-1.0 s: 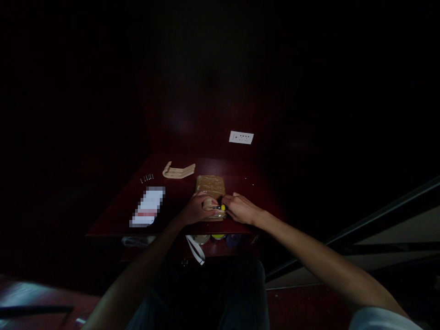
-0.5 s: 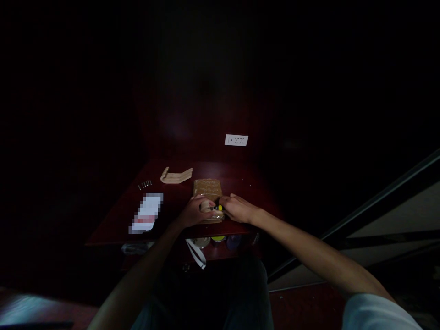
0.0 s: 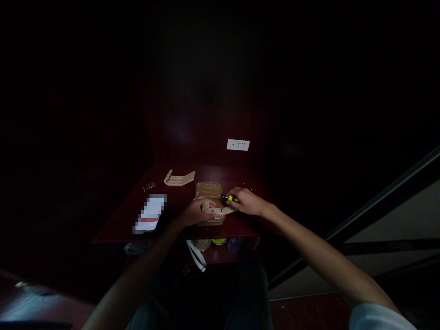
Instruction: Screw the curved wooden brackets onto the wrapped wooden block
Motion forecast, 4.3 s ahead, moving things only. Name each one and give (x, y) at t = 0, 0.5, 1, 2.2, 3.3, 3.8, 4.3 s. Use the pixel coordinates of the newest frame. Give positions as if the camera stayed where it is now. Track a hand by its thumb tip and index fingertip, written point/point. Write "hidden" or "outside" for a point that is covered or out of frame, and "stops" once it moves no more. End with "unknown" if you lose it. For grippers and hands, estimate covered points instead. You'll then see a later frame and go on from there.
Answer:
yellow and black screwdriver: (230, 198) (243, 197) (238, 200) (229, 197) (225, 194) stops
right hand: (229, 203)/(227, 200) (242, 203)/(240, 202) (242, 203)/(241, 200) (230, 205)/(226, 202) (223, 202)/(231, 202) (226, 202)/(222, 195) (222, 200)/(227, 196)

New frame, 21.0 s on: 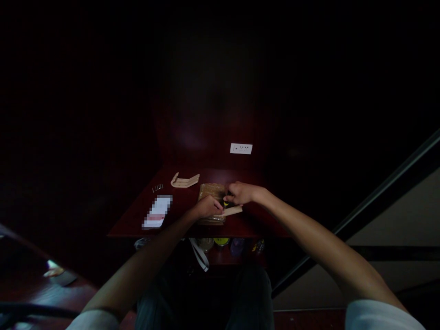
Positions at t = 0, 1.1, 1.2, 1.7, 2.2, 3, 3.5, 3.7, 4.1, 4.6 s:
left hand: (223, 213)/(223, 213) (223, 214)/(223, 213) (223, 214)/(223, 213) (223, 213)/(223, 213) (223, 213)/(223, 213) (216, 209)/(223, 211) (215, 208)/(223, 211) (216, 208)/(224, 212) (216, 209)/(224, 211) (222, 216)/(224, 213)
right hand: (225, 202)/(230, 201) (225, 202)/(227, 198) (226, 203)/(226, 196) (224, 202)/(225, 196) (223, 202)/(226, 198) (225, 201)/(224, 195) (226, 202)/(226, 194) (227, 202)/(228, 199) (226, 202)/(230, 201) (224, 201)/(232, 203)

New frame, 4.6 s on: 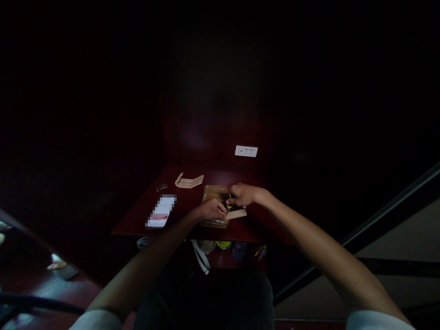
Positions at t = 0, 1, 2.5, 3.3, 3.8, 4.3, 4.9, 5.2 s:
right hand: (228, 203)/(236, 205) (231, 206)/(230, 199) (228, 206)/(226, 198) (227, 204)/(231, 201) stops

